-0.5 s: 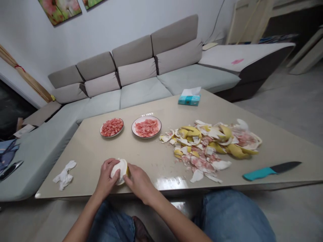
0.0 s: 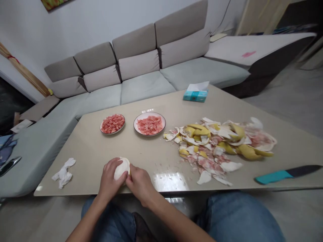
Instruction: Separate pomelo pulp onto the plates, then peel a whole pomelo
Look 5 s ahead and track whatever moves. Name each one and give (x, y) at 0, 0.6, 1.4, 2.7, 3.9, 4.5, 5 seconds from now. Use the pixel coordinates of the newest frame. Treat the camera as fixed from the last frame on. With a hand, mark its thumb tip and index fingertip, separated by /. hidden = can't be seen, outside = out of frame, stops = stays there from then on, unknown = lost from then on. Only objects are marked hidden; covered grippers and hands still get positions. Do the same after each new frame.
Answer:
right hand: (129, 176)/(127, 169) (133, 176)/(129, 170) (129, 174)/(130, 173) (159, 149)/(155, 146) (129, 172)/(129, 171) stops

